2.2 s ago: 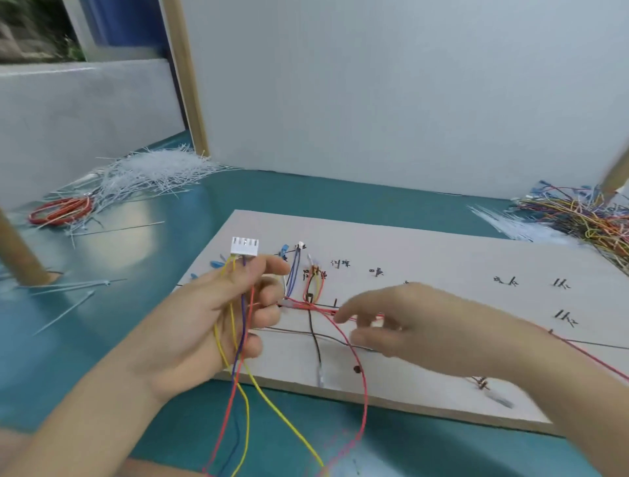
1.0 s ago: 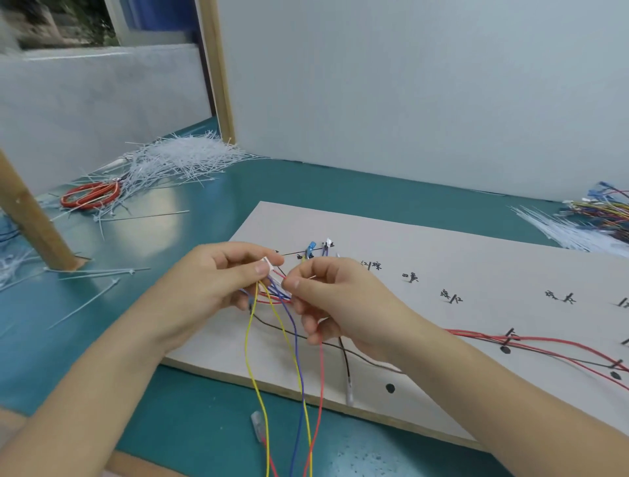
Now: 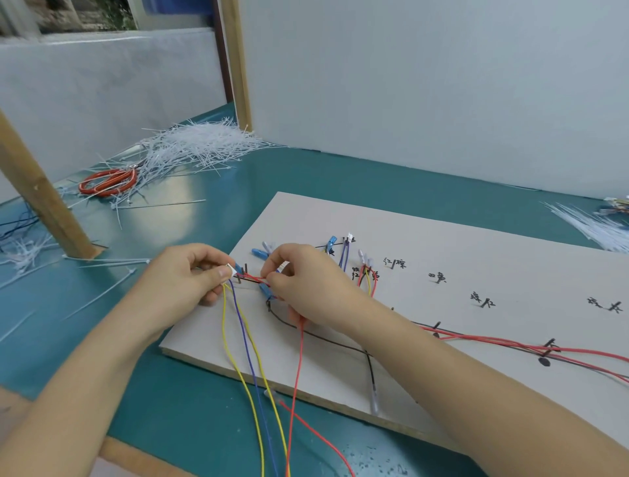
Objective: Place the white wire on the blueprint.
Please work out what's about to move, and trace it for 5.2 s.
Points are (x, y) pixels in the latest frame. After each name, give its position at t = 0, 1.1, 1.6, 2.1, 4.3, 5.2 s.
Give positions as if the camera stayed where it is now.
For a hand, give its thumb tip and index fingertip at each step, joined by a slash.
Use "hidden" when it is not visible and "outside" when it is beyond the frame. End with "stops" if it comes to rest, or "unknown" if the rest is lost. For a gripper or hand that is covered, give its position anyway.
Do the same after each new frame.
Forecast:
multicolored wire harness with white connector: (244, 281) (249, 283) (296, 307) (323, 306) (364, 318) (362, 309)
left hand: (226, 266)/(235, 266) (235, 273)/(242, 269) (263, 284)/(273, 276) (408, 451)/(400, 443) outside/(362, 475) unknown
right hand: (277, 269)/(264, 277) (280, 288)/(276, 294) (351, 337)/(344, 338) (377, 323)/(369, 333) (588, 415)/(509, 375) (628, 382)/(528, 343)

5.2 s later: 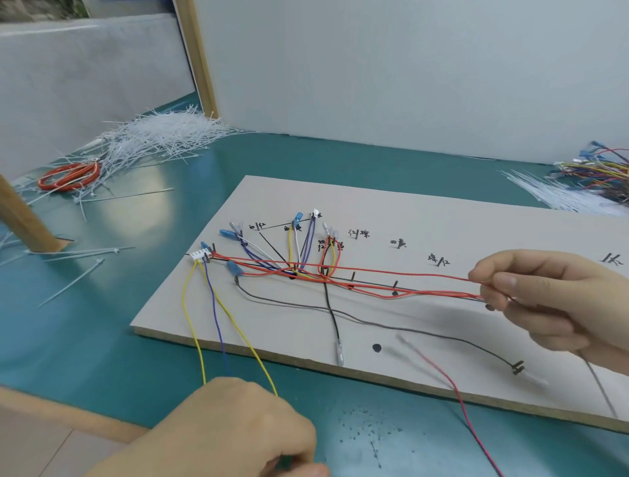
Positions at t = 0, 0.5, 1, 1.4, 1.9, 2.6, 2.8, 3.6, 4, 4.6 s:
multicolored wire harness with white connector: (319, 269) (350, 286) (378, 303) (405, 295) (411, 291) (414, 282) (413, 282) (362, 283) (365, 281) (358, 279)
right hand: (531, 299)/(467, 287) (532, 354)/(476, 335) (519, 351)/(467, 339) (527, 334)/(471, 319) (476, 311)/(458, 298) (439, 253)/(445, 263) (436, 255)/(440, 252) (416, 267)/(408, 269) (415, 274)/(407, 275) (402, 279)/(397, 279)

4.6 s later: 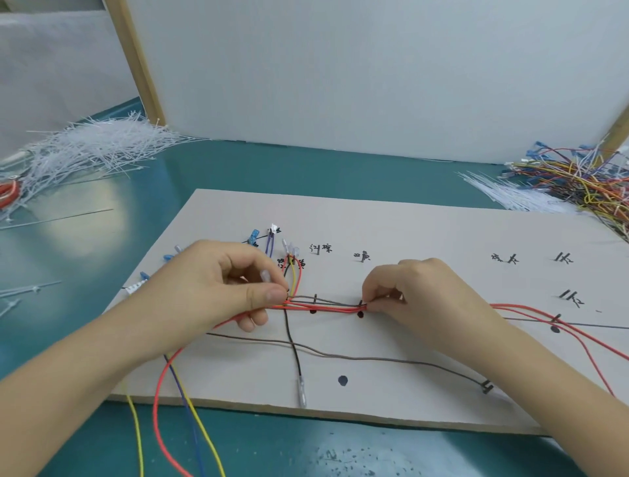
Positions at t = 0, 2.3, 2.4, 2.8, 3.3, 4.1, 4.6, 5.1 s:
multicolored wire harness with white connector: (319, 305) (363, 315) (372, 315) (383, 308) (394, 309) (370, 310) (328, 309) (337, 310)
left hand: (288, 293)/(293, 293) (360, 316)/(366, 300) (367, 304)/(363, 301) (367, 303)/(375, 307) (385, 301)/(386, 308) (366, 282)/(378, 282) (298, 239)/(310, 237) (322, 290)/(335, 288)

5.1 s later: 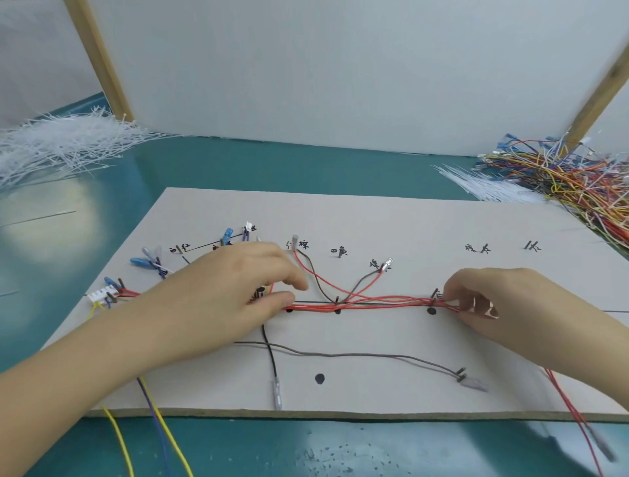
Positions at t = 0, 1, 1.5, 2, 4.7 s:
multicolored wire harness with white connector: (314, 307) (323, 304) (328, 299) (333, 294) hidden
left hand: (297, 288)/(310, 285) (148, 215)/(171, 210) (152, 219)/(175, 214) (155, 222)/(177, 220) unknown
right hand: (450, 303)/(442, 300) (109, 295)/(132, 292) unknown

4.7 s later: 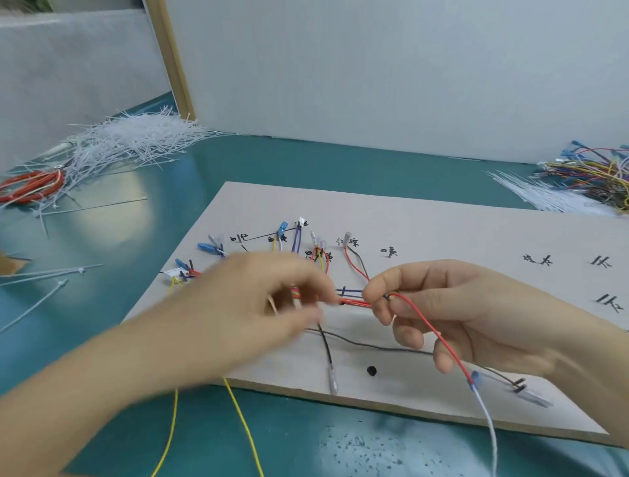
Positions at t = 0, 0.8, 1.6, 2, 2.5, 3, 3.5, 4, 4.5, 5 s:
multicolored wire harness with white connector: hidden (312, 276) (298, 278) (295, 284) (289, 286) (289, 288) (271, 292) (242, 266) (278, 293) (329, 297)

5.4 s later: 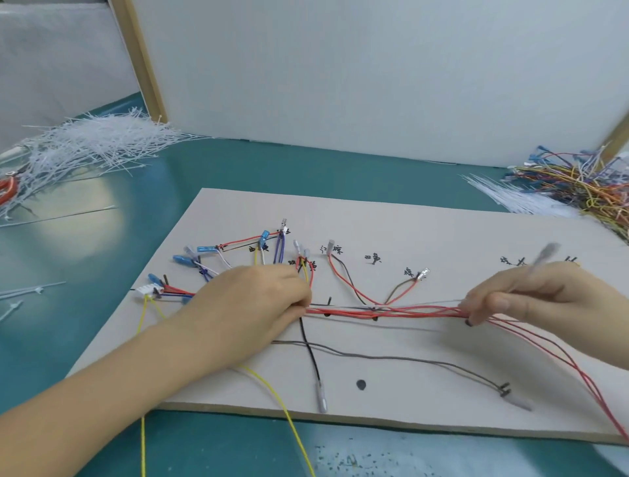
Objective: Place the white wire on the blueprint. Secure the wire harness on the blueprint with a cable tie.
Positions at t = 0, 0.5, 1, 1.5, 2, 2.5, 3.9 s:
multicolored wire harness with white connector: (329, 310) (288, 303) (304, 305) (302, 307) (309, 307) (333, 310) (303, 308)
left hand: (307, 304)/(301, 310) (381, 296)/(398, 303) (460, 309)/(453, 308) (465, 308)/(461, 309) (464, 303)/(459, 308) (419, 244)/(433, 250) (207, 190)/(226, 201)
right hand: (489, 306)/(467, 314) (498, 322)/(497, 323) (478, 300)/(481, 301) (464, 297)/(460, 295) (484, 315)/(474, 317) (469, 288)/(458, 280) (395, 242)/(395, 258)

